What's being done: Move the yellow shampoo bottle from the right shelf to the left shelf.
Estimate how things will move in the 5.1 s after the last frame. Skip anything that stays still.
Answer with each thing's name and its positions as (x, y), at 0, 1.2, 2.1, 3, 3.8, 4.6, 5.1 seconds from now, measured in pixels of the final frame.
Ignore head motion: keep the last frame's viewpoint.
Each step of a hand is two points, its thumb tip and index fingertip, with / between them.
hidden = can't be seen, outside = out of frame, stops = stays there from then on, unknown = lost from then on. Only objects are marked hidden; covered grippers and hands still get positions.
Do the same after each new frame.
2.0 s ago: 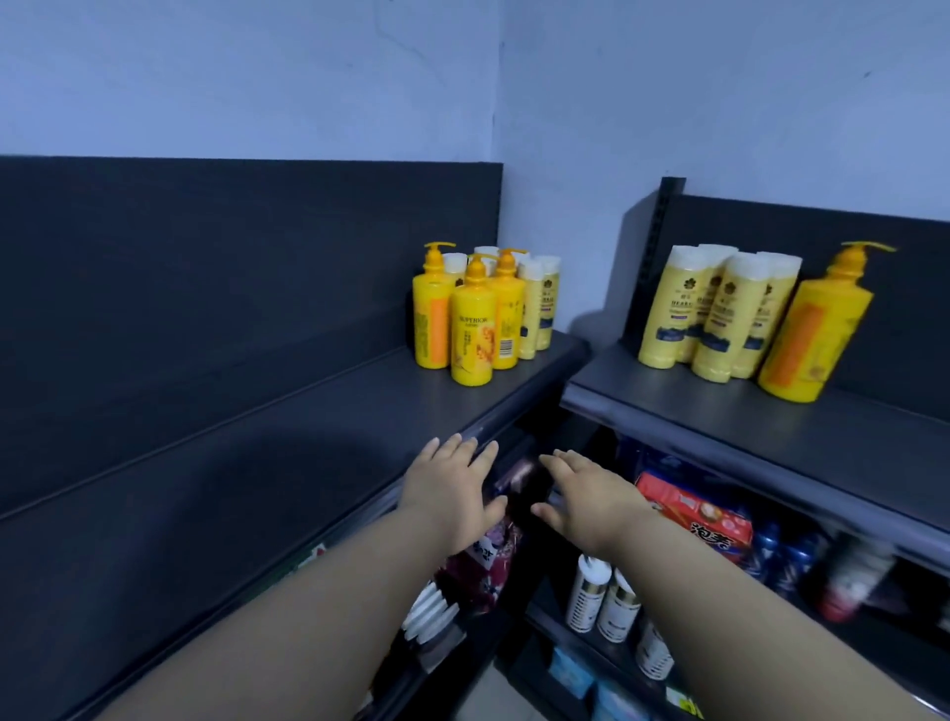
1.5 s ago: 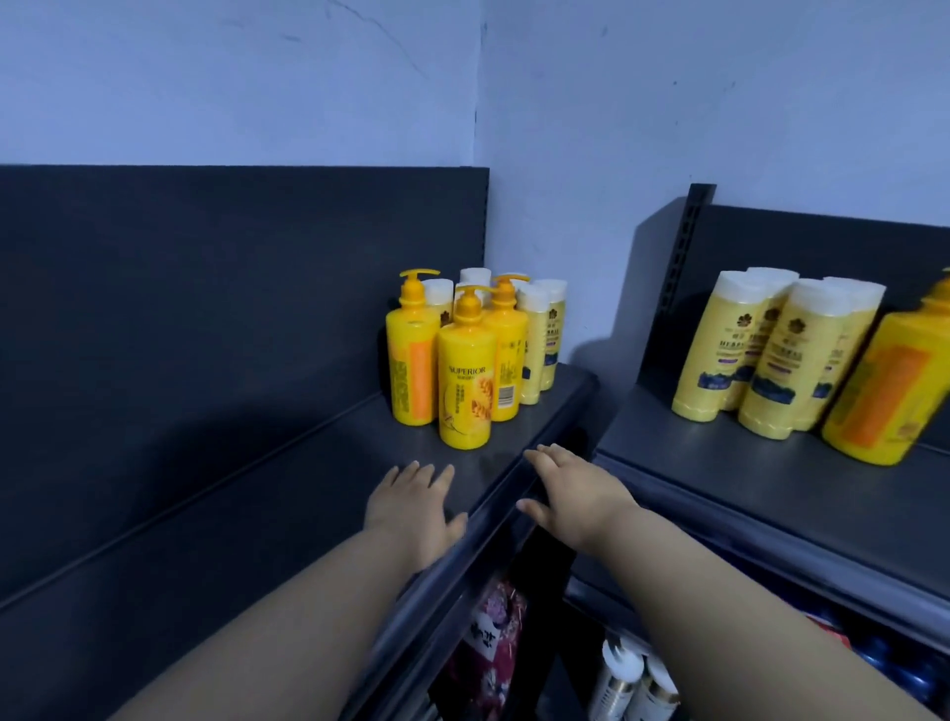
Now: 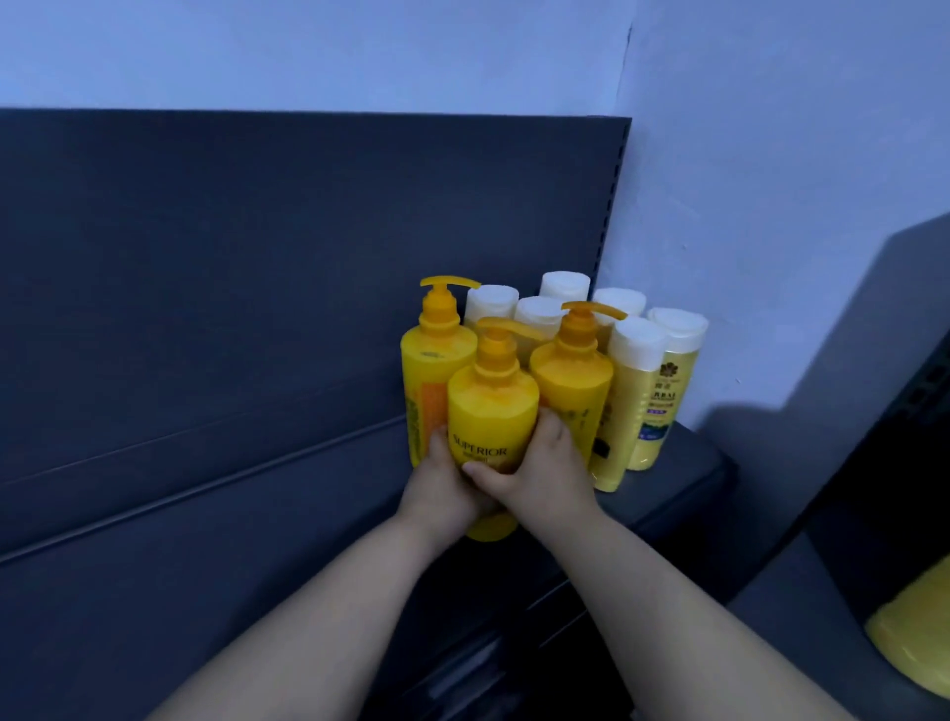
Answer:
yellow pump shampoo bottle: (493, 431) outside outside outside outside outside hidden
left hand: (513, 485)/(454, 412) outside outside outside outside outside outside/(388, 691)
right hand: (464, 464)/(533, 404) outside outside outside outside outside outside

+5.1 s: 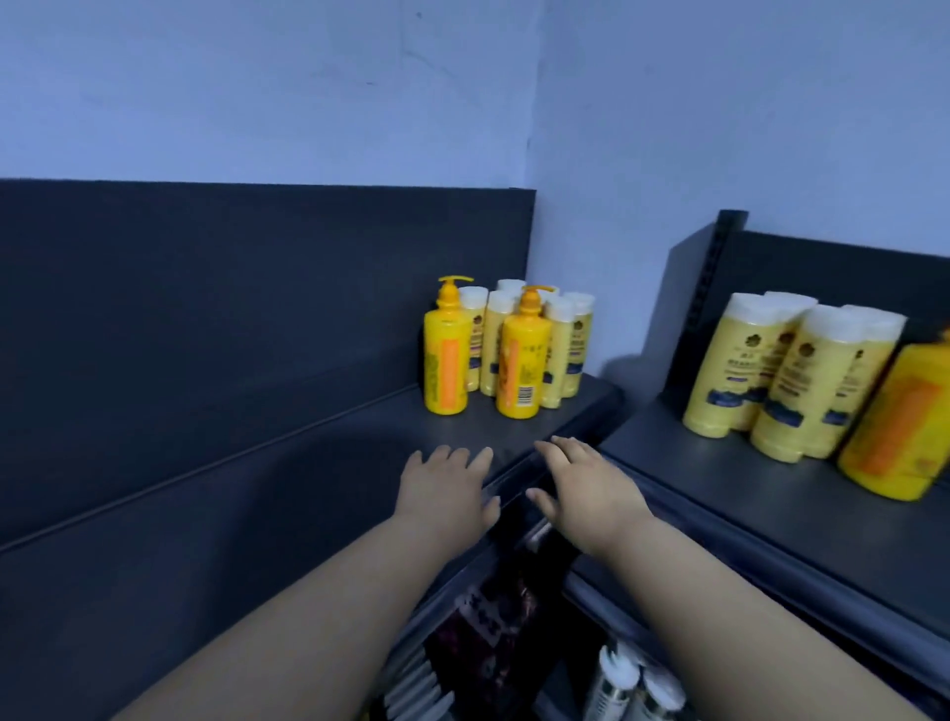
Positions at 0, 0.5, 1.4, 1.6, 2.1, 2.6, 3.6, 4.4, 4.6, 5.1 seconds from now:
yellow pump shampoo bottle: (524, 358) (524, 358) (523, 347) (521, 344) (521, 344) (526, 359) (520, 358) outside outside outside
left hand: (499, 487)/(489, 434) (544, 460)/(531, 415) (535, 384)/(503, 366) (536, 384)/(504, 368) (534, 381)/(496, 359) (532, 394)/(515, 359) (536, 400)/(485, 372) (51, 628)/outside outside outside
right hand: (526, 481)/(534, 430) (560, 446)/(567, 403) (516, 333)/(549, 304) (507, 334)/(544, 309) (506, 339)/(538, 320) (516, 352)/(539, 319) (502, 367)/(521, 332) outside outside outside

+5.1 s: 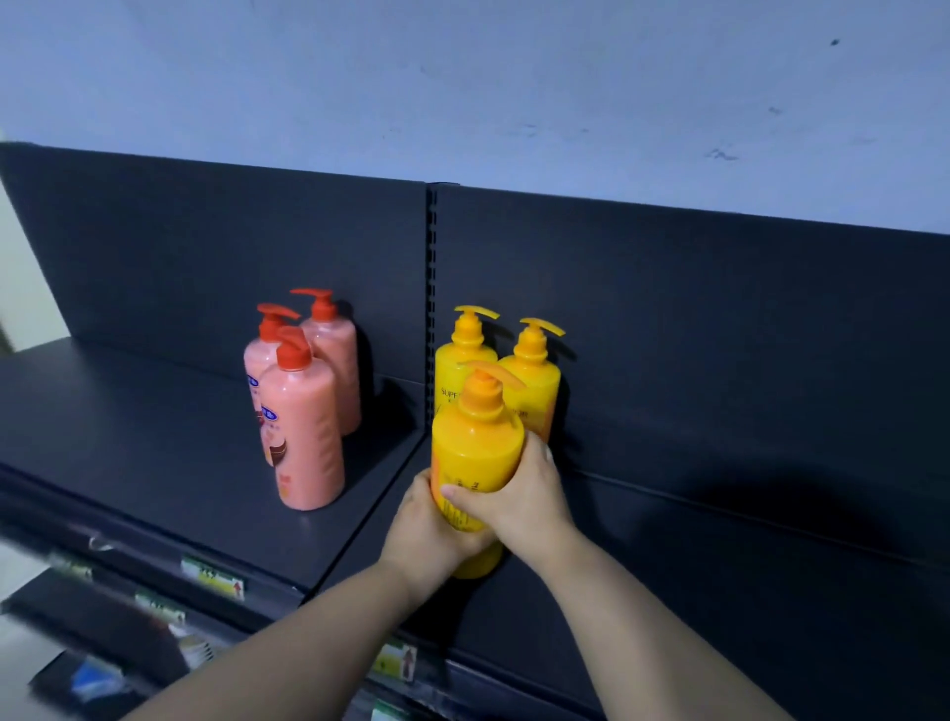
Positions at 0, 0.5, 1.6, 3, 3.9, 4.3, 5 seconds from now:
yellow pump shampoo bottle: (477, 468) (431, 457) (503, 455) (427, 438) stops
left hand: (508, 530)/(451, 469) (453, 491)/(413, 430) (440, 485)/(428, 435) outside outside outside outside
right hand: (439, 489)/(509, 419) (404, 468)/(448, 392) (414, 433)/(470, 416) outside outside outside outside

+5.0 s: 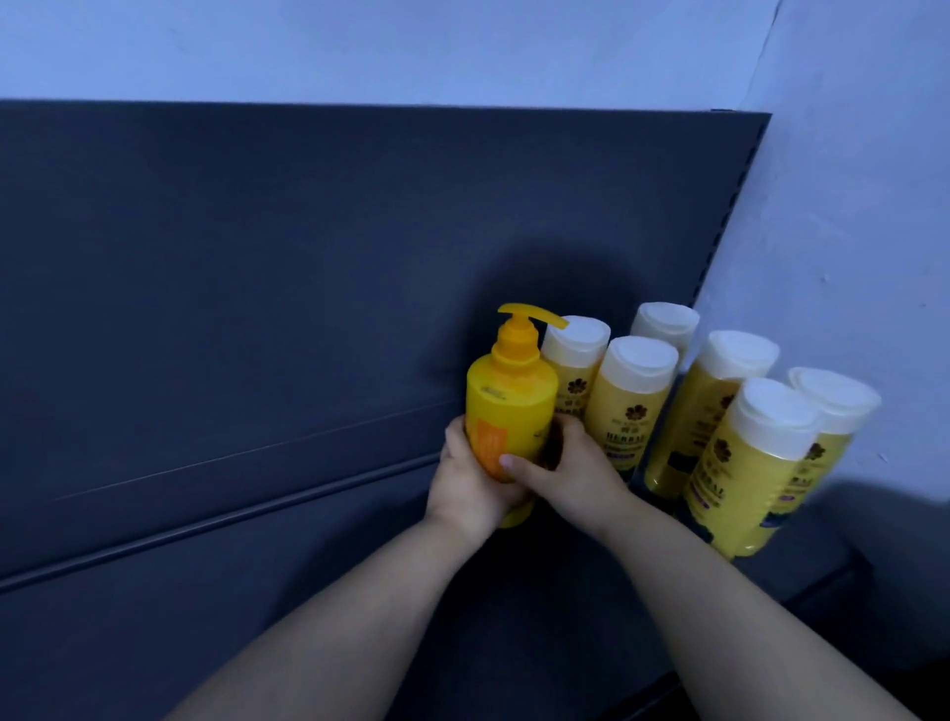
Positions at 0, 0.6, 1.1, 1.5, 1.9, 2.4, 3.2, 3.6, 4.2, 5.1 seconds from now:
yellow pump shampoo bottle: (509, 418) (373, 500) outside outside outside outside outside stops
left hand: (532, 473)/(470, 416) (371, 611)/(347, 512) outside outside outside outside outside unknown
right hand: (497, 458)/(543, 408) (304, 600)/(380, 484) outside unknown

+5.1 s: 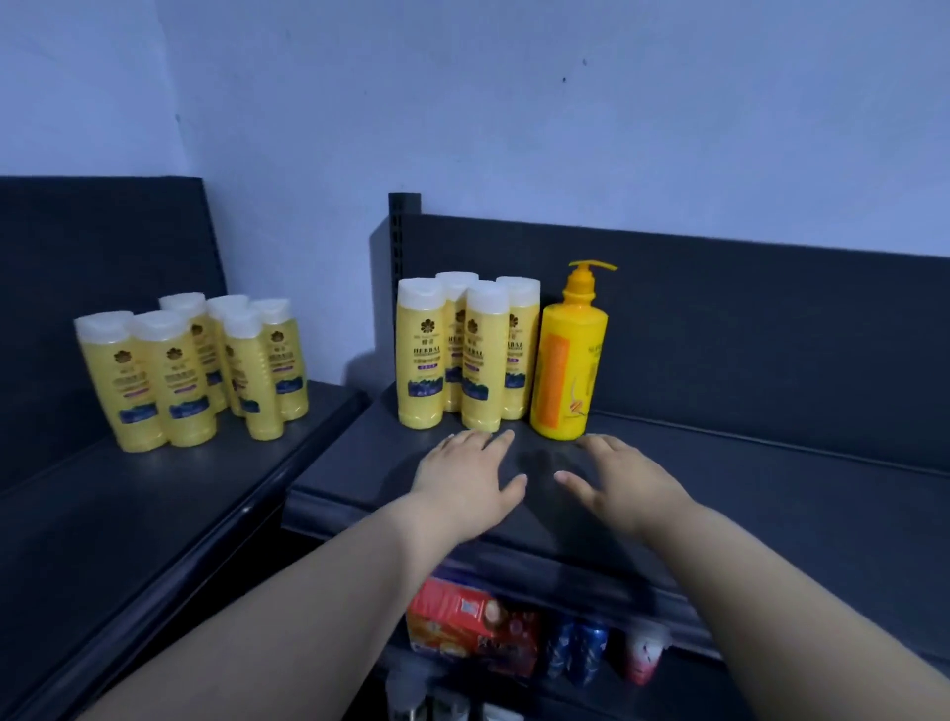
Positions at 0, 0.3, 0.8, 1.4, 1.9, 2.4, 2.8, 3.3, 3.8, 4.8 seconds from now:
yellow pump shampoo bottle: (568, 363) (568, 363) (571, 354) (572, 359) (475, 365) outside hidden hidden hidden hidden
left hand: (526, 467)/(511, 415) (550, 434)/(536, 390) (569, 419)/(532, 386) (582, 432)/(536, 403) (508, 435)/(452, 386) outside unknown
right hand: (553, 469)/(573, 432) (557, 423)/(582, 392) (554, 381)/(590, 351) (558, 393)/(592, 366) (459, 427)/(498, 361) outside unknown

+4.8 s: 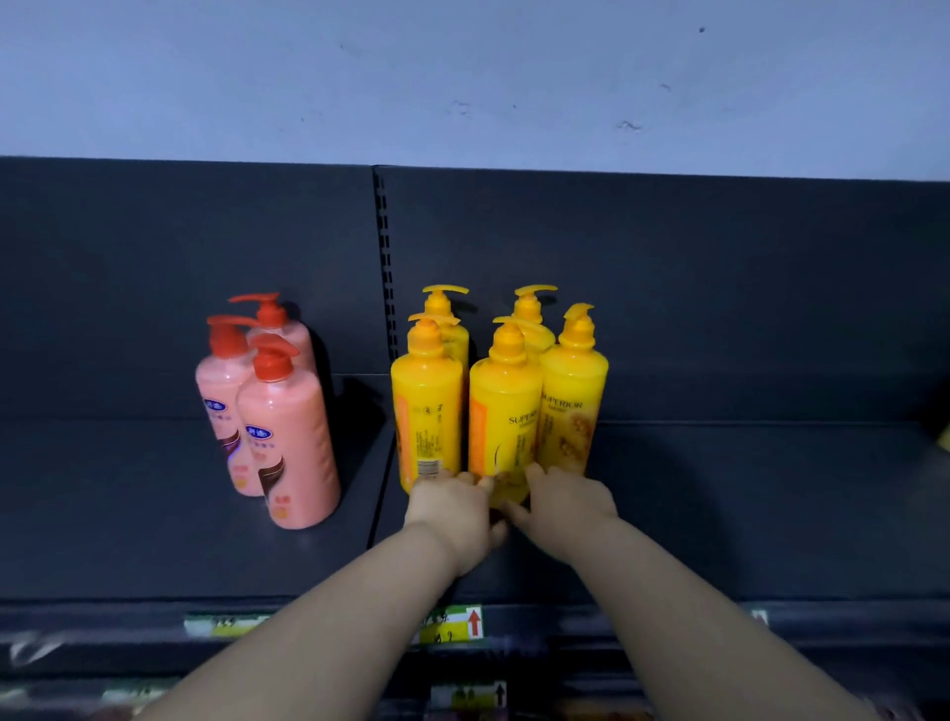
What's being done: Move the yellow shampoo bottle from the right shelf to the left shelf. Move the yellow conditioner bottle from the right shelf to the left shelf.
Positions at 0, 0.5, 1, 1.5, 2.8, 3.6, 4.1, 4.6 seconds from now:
pale yellow conditioner bottle with white cap: outside outside outside outside outside outside (946, 402) (751, 387)
pale yellow conditioner bottle with white cap: outside outside outside outside outside outside outside (839, 389)
left hand: (507, 515)/(484, 485) (591, 635)/(595, 550) (855, 694)/(853, 585) outside outside outside outside/(933, 400) (775, 428)/(735, 387)
right hand: (500, 497)/(527, 480) (587, 621)/(607, 556) (845, 683)/(853, 594) outside outside outside outside (815, 402)/(847, 377)

